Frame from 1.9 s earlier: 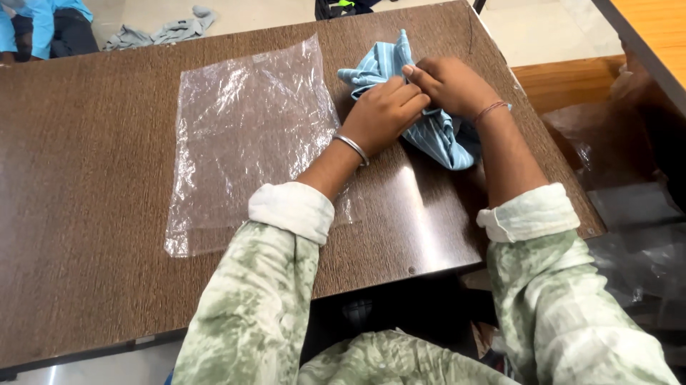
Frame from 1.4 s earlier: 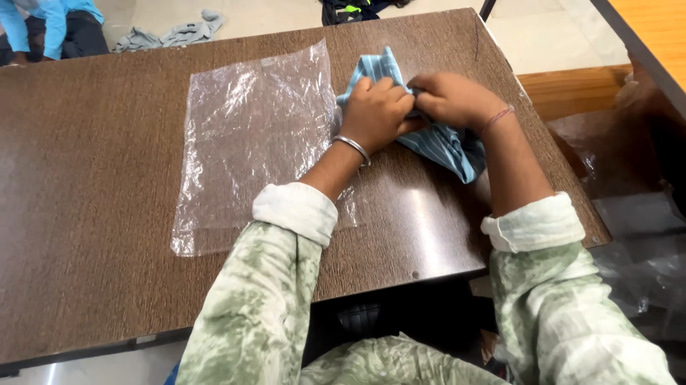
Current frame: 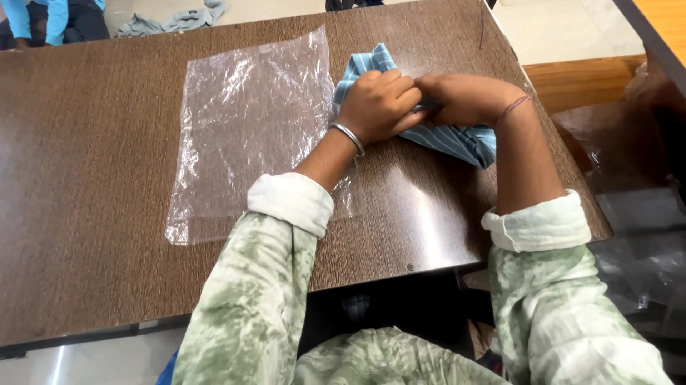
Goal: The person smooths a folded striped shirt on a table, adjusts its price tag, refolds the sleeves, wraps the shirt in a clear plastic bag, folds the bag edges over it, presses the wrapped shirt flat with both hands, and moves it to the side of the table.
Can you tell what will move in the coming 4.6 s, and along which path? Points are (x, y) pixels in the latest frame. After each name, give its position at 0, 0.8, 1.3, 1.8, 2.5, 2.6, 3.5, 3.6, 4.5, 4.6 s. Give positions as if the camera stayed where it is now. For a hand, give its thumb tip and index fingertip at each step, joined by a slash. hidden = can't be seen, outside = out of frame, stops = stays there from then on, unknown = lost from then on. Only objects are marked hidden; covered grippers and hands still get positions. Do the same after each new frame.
light blue striped shirt: (416, 107) (424, 100) (414, 76) (416, 74) (417, 61) (418, 61) (431, 92) (430, 93) (418, 84) (415, 92)
left hand: (426, 113)/(406, 101) (417, 112)/(401, 88) (402, 94)/(384, 74) (406, 91)/(382, 76) (407, 82)/(385, 73) (411, 84)/(388, 76) (413, 91)/(401, 80) (408, 88)/(401, 63) (396, 77)/(392, 67) (399, 84)/(396, 74)
right hand: (426, 125)/(418, 101) (447, 97)/(420, 93) (426, 81)/(434, 50) (445, 57)/(453, 47) (421, 64)/(435, 28) (425, 65)/(442, 30) (467, 34)/(474, 61) (462, 38)/(471, 63) (393, 100)/(396, 52) (400, 99)/(402, 54)

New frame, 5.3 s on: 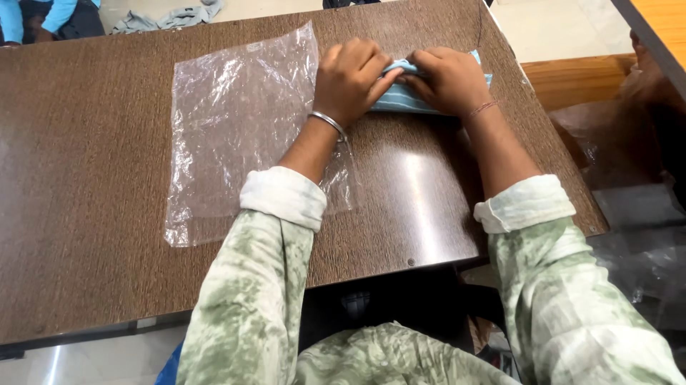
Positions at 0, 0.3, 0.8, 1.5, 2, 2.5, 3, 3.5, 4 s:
light blue striped shirt: (405, 88) (362, 61) (326, 131) stops
left hand: (402, 74)/(387, 64) (449, 63)/(435, 54) outside/(520, 355) (412, 378)/(439, 378) (440, 377)/(464, 369) (441, 376)/(485, 353) (483, 322)/(484, 331) (481, 334)/(503, 338) (435, 367)/(478, 341)
right hand: (403, 79)/(414, 64) (396, 68)/(401, 63) (325, 134)/(334, 121) (328, 130)/(341, 116) stops

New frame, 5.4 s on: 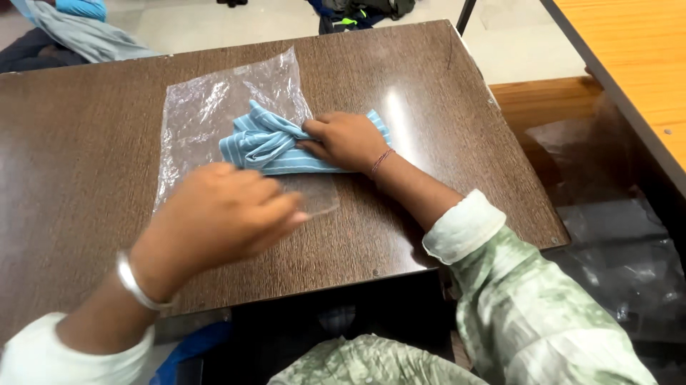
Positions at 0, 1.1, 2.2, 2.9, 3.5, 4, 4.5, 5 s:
light blue striped shirt: (297, 143) (379, 65) (378, 82) (378, 70) (343, 93) (325, 86) (352, 83) (360, 78)
clear plastic bag: (240, 139) (251, 73) (231, 72) (233, 66) (230, 68) (290, 68) (314, 58) (344, 65)
left hand: (304, 223)/(277, 210) (293, 115)/(295, 106) (253, 102)/(250, 103) (249, 94)/(247, 95) (255, 79)/(255, 74) (300, 96)/(304, 83) (325, 115)/(331, 103) (346, 137)/(361, 131)
right hand: (301, 148)/(312, 136) (381, 61)/(394, 65) (374, 79)/(391, 82) (379, 66)/(396, 74) (343, 94)/(360, 88) (335, 84)/(354, 93) (366, 72)/(354, 67) (363, 83)/(349, 71)

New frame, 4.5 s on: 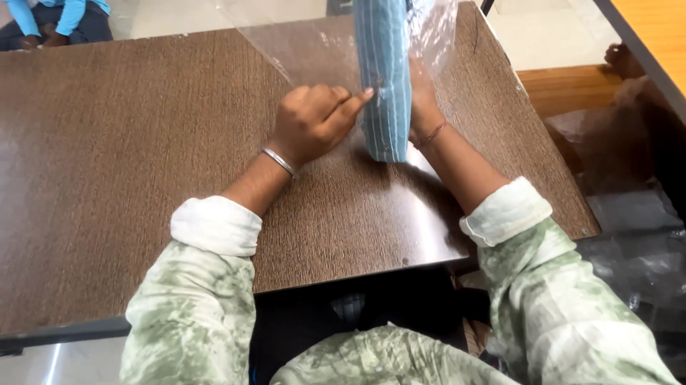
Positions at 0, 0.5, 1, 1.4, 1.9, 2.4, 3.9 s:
light blue striped shirt: (383, 70) (395, 64) (407, 58) (407, 49) (398, 55) (402, 54) (405, 74)
clear plastic bag: (348, 43) (383, 50) (406, 43) (409, 42) (398, 55) (405, 60) (405, 77)
left hand: (361, 106)/(368, 92) (383, 130)/(400, 123) (351, 99)/(318, 47) (334, 88)/(335, 55) (335, 84)/(339, 62) (354, 101)/(364, 80) (329, 117)/(329, 105)
right hand: (399, 58)/(385, 52) (399, 70)/(384, 56) (415, 57)/(392, 60) (423, 42)/(393, 56) (417, 52)/(393, 59) (405, 59)/(404, 47) (401, 82)/(399, 67)

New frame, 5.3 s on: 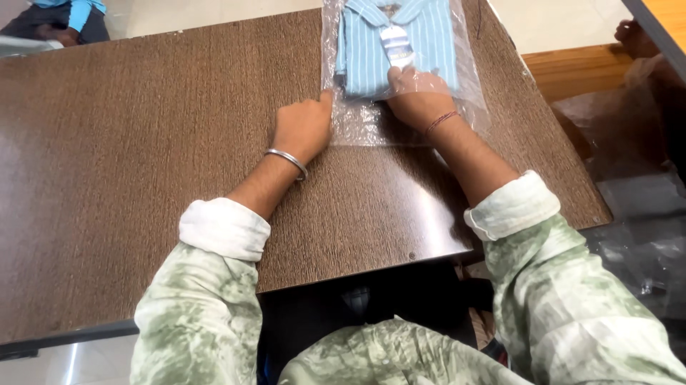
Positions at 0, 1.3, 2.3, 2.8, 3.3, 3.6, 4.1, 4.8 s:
light blue striped shirt: (396, 45) (363, 47) (358, 31) (358, 33) (345, 35) (344, 34) (337, 44) (338, 48)
clear plastic bag: (399, 62) (366, 64) (358, 46) (359, 46) (348, 46) (347, 45) (341, 65) (341, 71)
left hand: (320, 113)/(321, 100) (309, 105)/(325, 85) (294, 106)/(315, 82) (288, 113)/(309, 82) (274, 113)/(296, 83) (273, 113)/(294, 86) (275, 114)/(286, 115) (267, 119)/(276, 108)
right hand: (396, 86)/(400, 83) (415, 70)/(417, 56) (417, 101)/(406, 77) (431, 93)/(419, 79) (421, 94)/(409, 79) (423, 94)/(410, 80) (426, 85)/(411, 81) (423, 93)/(413, 89)

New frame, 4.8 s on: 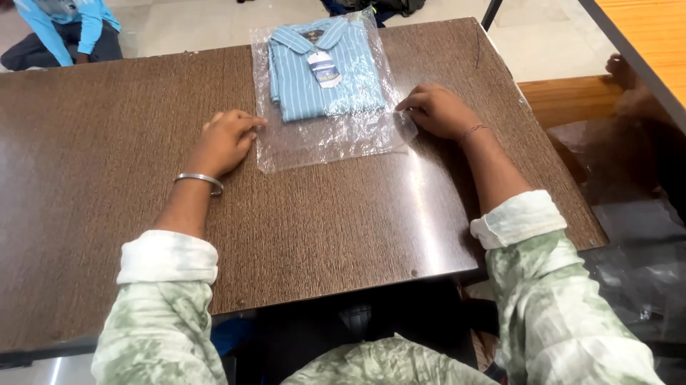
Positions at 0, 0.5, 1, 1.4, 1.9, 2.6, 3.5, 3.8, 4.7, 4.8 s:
light blue striped shirt: (326, 70) (326, 70) (324, 71) (324, 71) (322, 68) (311, 82) (317, 80) (319, 80) (317, 97) (318, 100)
clear plastic bag: (327, 91) (324, 87) (326, 85) (327, 86) (324, 82) (320, 90) (322, 95) (324, 94) (318, 102) (318, 103)
left hand: (255, 136)/(265, 125) (261, 141)/(265, 119) (260, 132)/(262, 127) (257, 131)/(259, 127) (247, 117)/(249, 116) (249, 110)/(247, 102) (250, 137)/(252, 138) (257, 141)/(254, 138) (249, 134)/(242, 133) (245, 127)/(238, 132)
right hand: (407, 113)/(397, 109) (410, 100)/(401, 93) (402, 110)/(398, 102) (399, 105)/(401, 101) (402, 98)/(403, 89) (391, 93)/(395, 78) (403, 105)/(400, 102) (405, 106)/(402, 105) (401, 115)/(398, 110) (400, 112)/(398, 110)

